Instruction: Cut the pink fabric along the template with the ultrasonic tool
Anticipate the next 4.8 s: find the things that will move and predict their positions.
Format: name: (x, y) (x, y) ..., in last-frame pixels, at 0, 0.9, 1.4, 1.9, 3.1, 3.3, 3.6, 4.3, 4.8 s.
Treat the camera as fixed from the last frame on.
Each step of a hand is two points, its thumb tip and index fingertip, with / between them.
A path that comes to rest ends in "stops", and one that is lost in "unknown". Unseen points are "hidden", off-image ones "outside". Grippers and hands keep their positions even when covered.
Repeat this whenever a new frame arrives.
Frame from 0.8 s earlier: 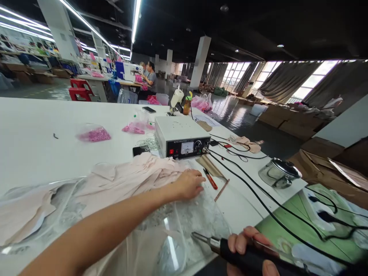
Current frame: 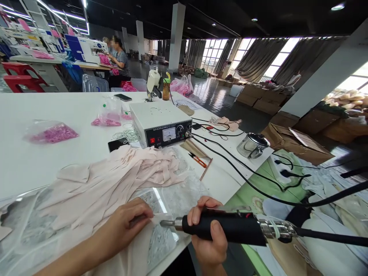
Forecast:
black handheld ultrasonic cutter: (230, 228) (234, 218) (228, 217) (219, 231) (217, 211) (218, 211) (221, 216) (216, 212) (217, 213)
pale pink fabric piece: (128, 255) (132, 255) (112, 250) (93, 265) (96, 243) stops
left hand: (148, 214)/(149, 223) (142, 225)/(151, 217) (119, 264)/(143, 253) (114, 268)/(135, 259) (125, 242)/(150, 229) (124, 243)/(150, 228) (121, 241)/(150, 229) (131, 231)/(159, 221) (137, 231)/(160, 219)
right hand: (215, 221)/(207, 207) (220, 209)/(213, 197) (212, 207)/(208, 195) (207, 221)/(200, 207) (208, 206)/(201, 193) (210, 205)/(203, 192) (218, 212)/(207, 197) (210, 208)/(203, 196) (213, 209)/(205, 196)

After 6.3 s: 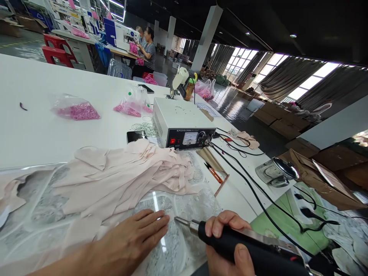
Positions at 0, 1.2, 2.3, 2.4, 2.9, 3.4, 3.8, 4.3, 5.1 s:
black handheld ultrasonic cutter: (251, 251) (249, 247) (240, 237) (244, 240) (244, 243) (241, 241) (242, 239) (245, 243) (238, 243)
left hand: (147, 237)/(170, 230) (145, 237)/(170, 230) (145, 237)/(170, 230) (145, 238)/(170, 231) (137, 242)/(169, 236) (127, 251)/(161, 239) (126, 249)/(160, 238) (127, 249)/(160, 239) (142, 256)/(161, 239)
right hand: (242, 242)/(231, 226) (238, 238)/(228, 229) (230, 226)/(222, 218) (232, 228)/(225, 218) (233, 234)/(225, 223) (232, 234)/(224, 222) (232, 230)/(224, 219) (234, 233)/(226, 219) (229, 236)/(220, 222)

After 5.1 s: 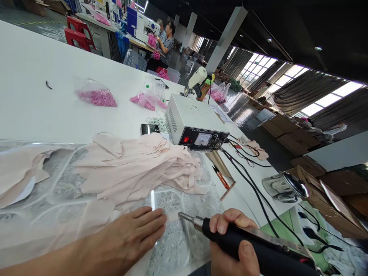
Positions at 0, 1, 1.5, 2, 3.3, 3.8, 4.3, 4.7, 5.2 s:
black handheld ultrasonic cutter: (256, 249) (257, 247) (257, 247) (257, 247) (257, 256) (251, 250) (250, 250) (271, 265) outside
left hand: (153, 244)/(170, 231) (154, 248)/(166, 241) (155, 251)/(166, 244) (153, 250)/(168, 250) (153, 250)/(165, 247) (152, 251)/(163, 248) (154, 250)/(165, 249) (143, 256)/(168, 255) (117, 260)/(147, 260)
right hand: (246, 240)/(236, 225) (246, 237)/(238, 223) (245, 235)/(238, 221) (246, 237)/(239, 223) (247, 245)/(235, 231) (241, 240)/(230, 226) (242, 241)/(233, 230) (249, 248)/(241, 233) (260, 270)/(250, 248)

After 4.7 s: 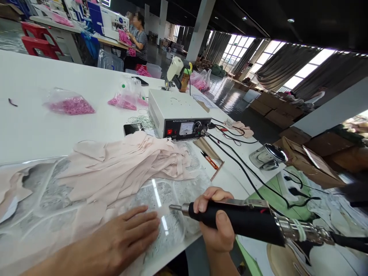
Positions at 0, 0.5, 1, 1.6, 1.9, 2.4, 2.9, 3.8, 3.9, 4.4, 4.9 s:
black handheld ultrasonic cutter: (239, 220) (250, 233) (264, 246) (264, 248) (269, 260) (266, 268) (264, 269) (246, 257) (245, 256) (236, 249) (234, 244)
pale pink fabric piece: (103, 234) (106, 234) (106, 227) (105, 221) (105, 223) (106, 223) (114, 223) (105, 235) stops
left hand: (137, 243)/(162, 237) (114, 252)/(143, 246) (131, 244)/(154, 227) (139, 247)/(152, 226) (143, 246)/(155, 224) (142, 249)/(155, 225) (156, 249)/(171, 226) (165, 255)/(172, 229) (165, 256)/(172, 229) (168, 256)/(171, 228) (169, 256)/(171, 228)
right hand: (222, 212)/(216, 202) (230, 227)/(223, 212) (238, 243)/(230, 220) (243, 245)/(233, 224) (251, 257)/(239, 236) (248, 249)/(237, 246) outside/(238, 250) (240, 254)/(239, 248) (244, 256)/(236, 244) (234, 258)/(222, 233) (225, 245)/(216, 232)

